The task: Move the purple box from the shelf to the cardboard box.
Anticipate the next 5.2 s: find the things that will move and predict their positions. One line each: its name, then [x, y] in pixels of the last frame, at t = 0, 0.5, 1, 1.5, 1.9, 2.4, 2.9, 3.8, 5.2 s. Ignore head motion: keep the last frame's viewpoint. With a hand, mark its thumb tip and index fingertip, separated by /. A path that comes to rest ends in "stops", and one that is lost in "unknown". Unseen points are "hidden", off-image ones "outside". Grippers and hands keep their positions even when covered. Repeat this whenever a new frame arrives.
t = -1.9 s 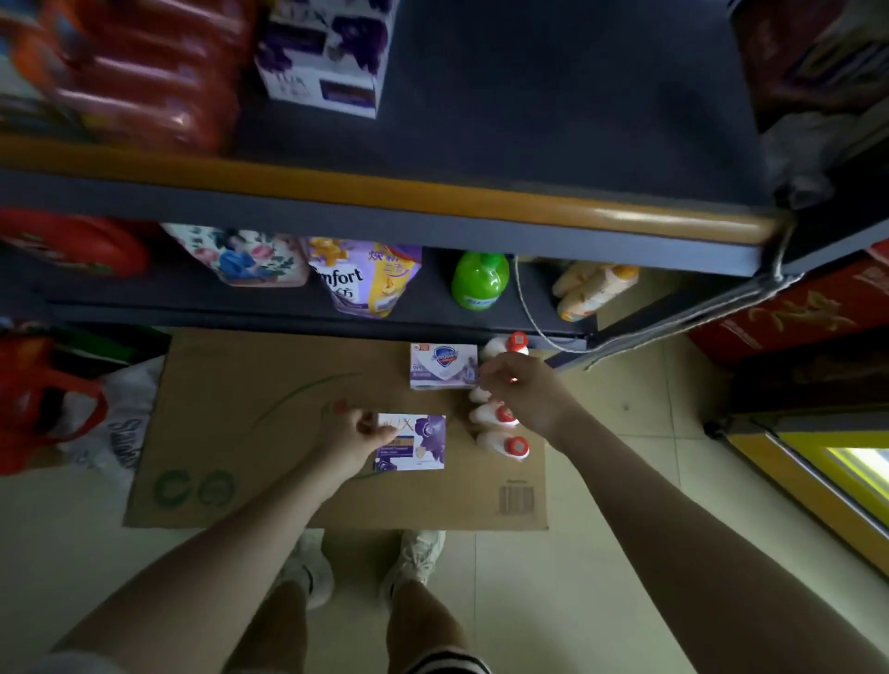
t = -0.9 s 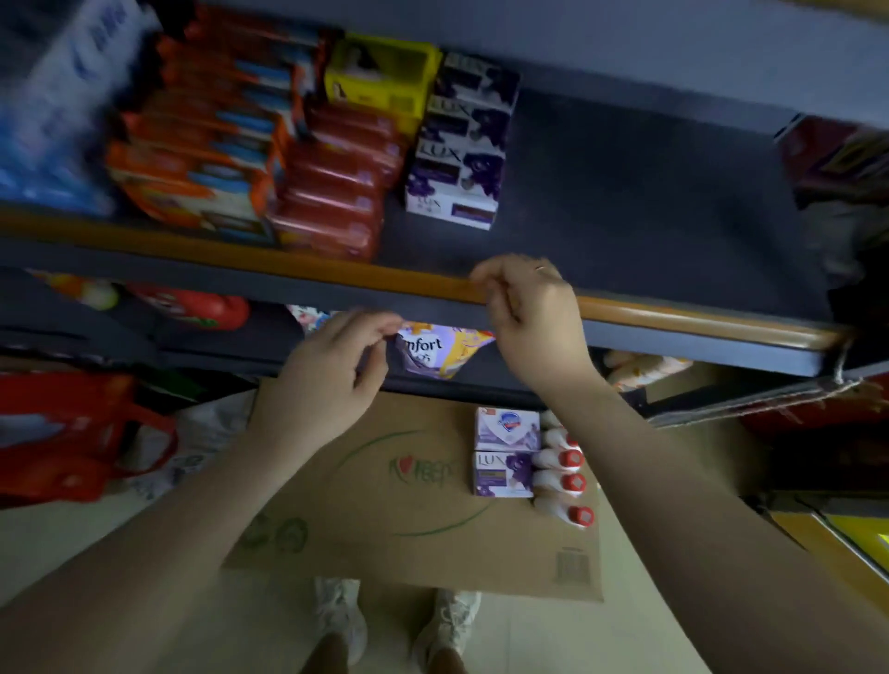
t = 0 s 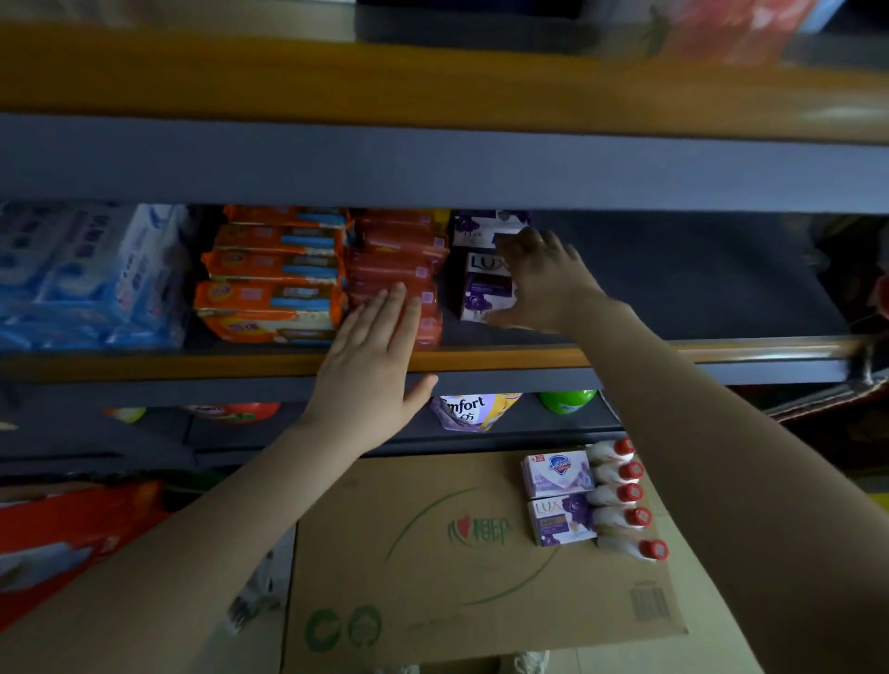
purple LUX soap box: [492, 285] [507, 351] [590, 446] [629, 528] [594, 556] [567, 521] stops
purple LUX soap box: [489, 227] [489, 227] [489, 227] [489, 227] [489, 227] [489, 227] [489, 227] [494, 261] [638, 457]
left hand: [433, 373]/[412, 294] [494, 277]/[514, 306] [553, 440]/[565, 439] [578, 519]/[605, 479] [575, 540]/[562, 524] [550, 506]/[538, 515] [541, 457]/[543, 439] [439, 374]/[417, 285] [600, 468]/[592, 425]
right hand: [487, 314]/[500, 238] [489, 366]/[509, 311] [647, 435]/[620, 437] [642, 556]/[647, 511] [643, 554]/[638, 542] [665, 505]/[660, 506] [624, 417]/[611, 424] [500, 289]/[497, 243] [670, 498]/[681, 412]

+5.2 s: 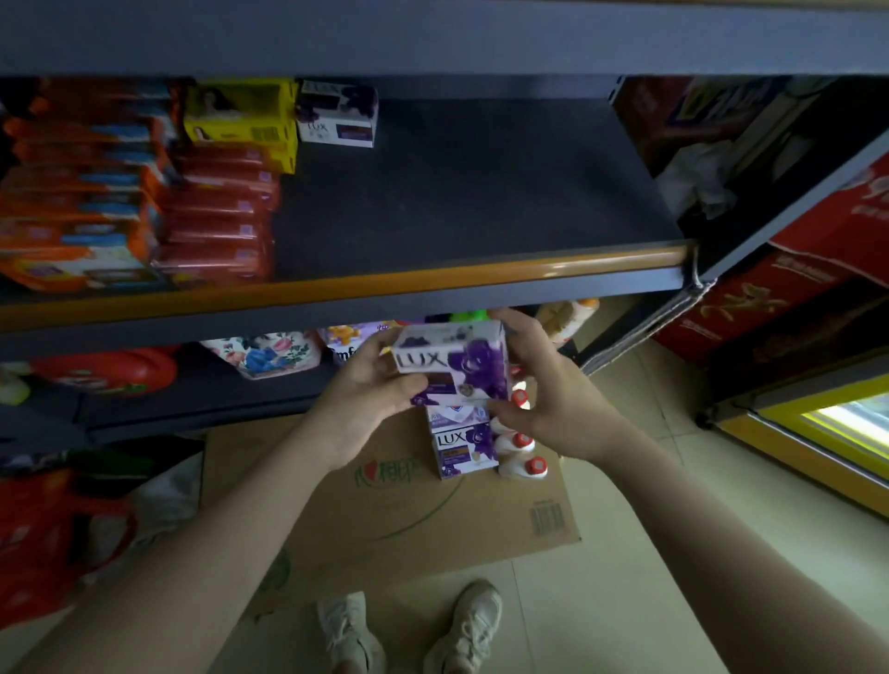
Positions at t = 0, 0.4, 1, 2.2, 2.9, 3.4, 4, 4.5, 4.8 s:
purple LUX soap box: [451, 361] [487, 431] [466, 449] [472, 443] stops
purple LUX soap box: [338, 113] [338, 113] [338, 113] [338, 113] [345, 207] [378, 264] [497, 409] [491, 468] [464, 465]
left hand: [428, 379]/[422, 341] [466, 449]/[459, 410] [444, 446]/[440, 454] [304, 310]/[253, 172] [307, 295]/[251, 181] [342, 254]/[356, 224] [466, 433]/[460, 399] [465, 488]/[453, 450] [440, 452]/[441, 456]
right hand: [480, 395]/[488, 314] [517, 447]/[517, 412] [536, 429]/[527, 425] [347, 166]/[348, 103] [345, 230]/[367, 177] [382, 311]/[398, 249] [520, 422]/[516, 383] [554, 438]/[543, 431] [531, 453]/[521, 450]

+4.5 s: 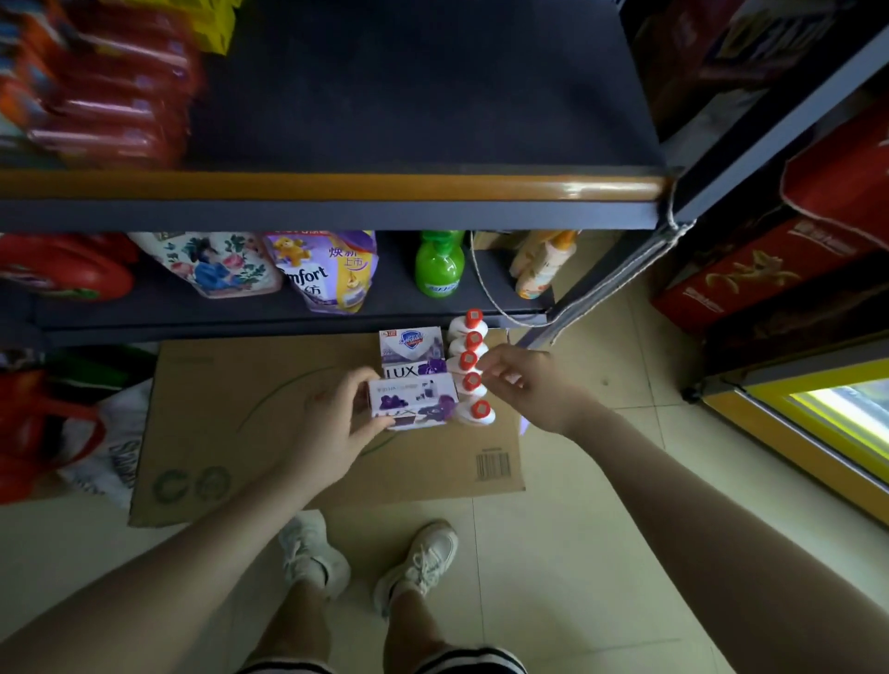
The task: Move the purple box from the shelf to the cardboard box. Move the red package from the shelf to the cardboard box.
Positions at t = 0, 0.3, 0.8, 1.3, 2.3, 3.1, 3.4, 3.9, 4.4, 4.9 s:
purple LUX soap box: [414, 400] [401, 399] [405, 384] stops
red wrapped soap bar: [108, 142] [108, 142] [108, 142] [108, 142] [158, 131] [189, 247] [260, 325] [291, 355] [346, 370] [338, 366]
left hand: [388, 419]/[380, 379] [379, 384]/[381, 389] [368, 368]/[358, 340] [86, 188]/[43, 98] [39, 164]/[16, 72] [175, 258]/[185, 223] [247, 328]/[273, 365] [283, 355]/[267, 352] [335, 364]/[332, 360] [152, 271]/[156, 231]
right hand: [485, 376]/[477, 369] [467, 392]/[460, 390] [431, 357]/[420, 351] [138, 114]/[138, 107] [169, 126]/[196, 96] [193, 256]/[205, 211] [241, 341]/[265, 280] [368, 340]/[363, 336] [388, 330]/[371, 328] [200, 212]/[172, 195]

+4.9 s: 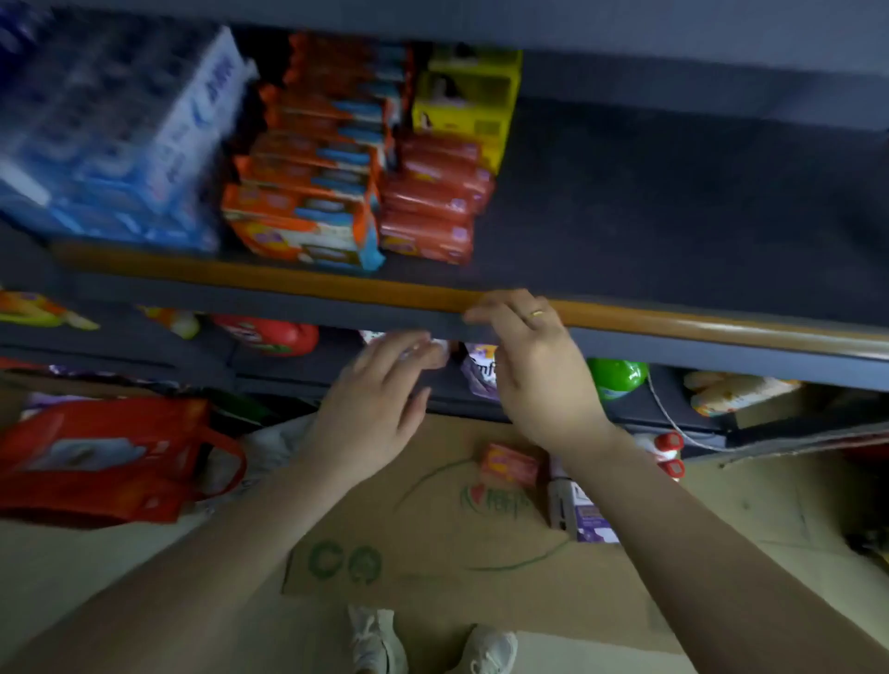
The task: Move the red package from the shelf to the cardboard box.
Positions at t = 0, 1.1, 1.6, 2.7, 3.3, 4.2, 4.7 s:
red wrapped soap bar: [425, 236] [401, 252] [435, 375] [488, 491] [492, 497] stops
red wrapped soap bar: [428, 199] [428, 199] [428, 199] [428, 199] [428, 199] [442, 222] [415, 286]
left hand: [428, 383]/[434, 342] [386, 290]/[356, 196] [400, 344]/[426, 300] [479, 479]/[469, 460] [430, 378]/[441, 365] [353, 300]/[359, 217] [429, 309]/[407, 242]
right hand: [513, 346]/[470, 317] [422, 292]/[428, 247] [427, 349]/[438, 330] [543, 434]/[536, 438] [512, 319]/[496, 321] [443, 233]/[469, 194] [429, 345]/[437, 292]

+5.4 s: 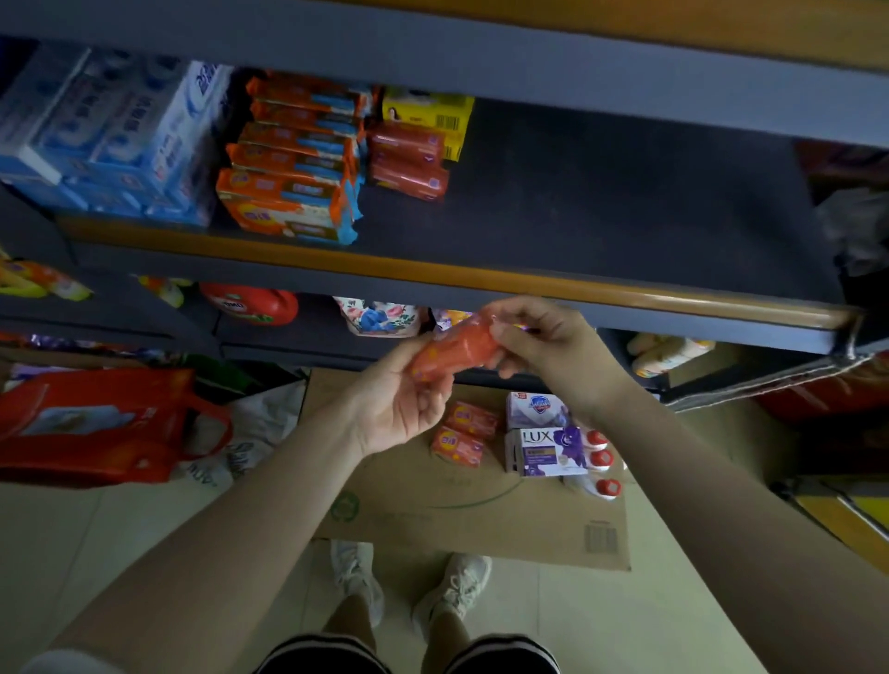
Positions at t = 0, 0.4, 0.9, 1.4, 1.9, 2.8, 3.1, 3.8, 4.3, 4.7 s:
red wrapped soap bar: [457, 347] [460, 410] [469, 419] [464, 420] [464, 420] [464, 420] [464, 420] hidden hidden hidden
red wrapped soap bar: [410, 177] [410, 177] [410, 177] [410, 177] [406, 176] [386, 260] [390, 326] [118, 479] outside outside
left hand: [440, 333]/[456, 365] [454, 406]/[444, 391] [462, 415]/[454, 393] [434, 337]/[444, 321] [345, 242]/[336, 178] [369, 260]/[368, 214] [390, 329]/[369, 289] outside outside outside
right hand: [492, 329]/[478, 316] [517, 389]/[510, 388] [509, 385]/[503, 388] [484, 284]/[470, 289] [416, 198]/[427, 156] [392, 296]/[394, 253] [362, 365]/[374, 323] [101, 519]/[107, 497] outside outside

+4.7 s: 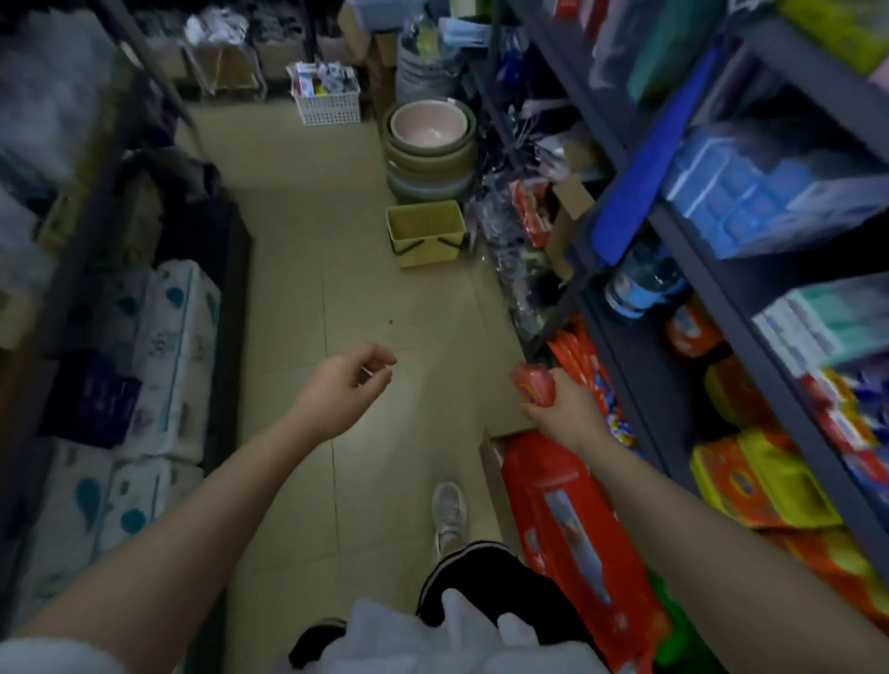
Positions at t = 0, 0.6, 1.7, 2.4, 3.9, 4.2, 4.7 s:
red wrapped soap bar: [535, 385] [441, 130] [418, 213] [394, 195] hidden hidden hidden
left hand: [387, 367]/[394, 360] [336, 146]/[340, 150] [376, 187]/[378, 191] [375, 174]/[377, 177] [450, 227]/[455, 236] [524, 337]/[529, 346] outside
right hand: [519, 406]/[536, 387] [428, 130]/[439, 120] [416, 214]/[419, 214] [408, 197]/[408, 196] [367, 270]/[370, 295] [440, 396]/[439, 423] outside

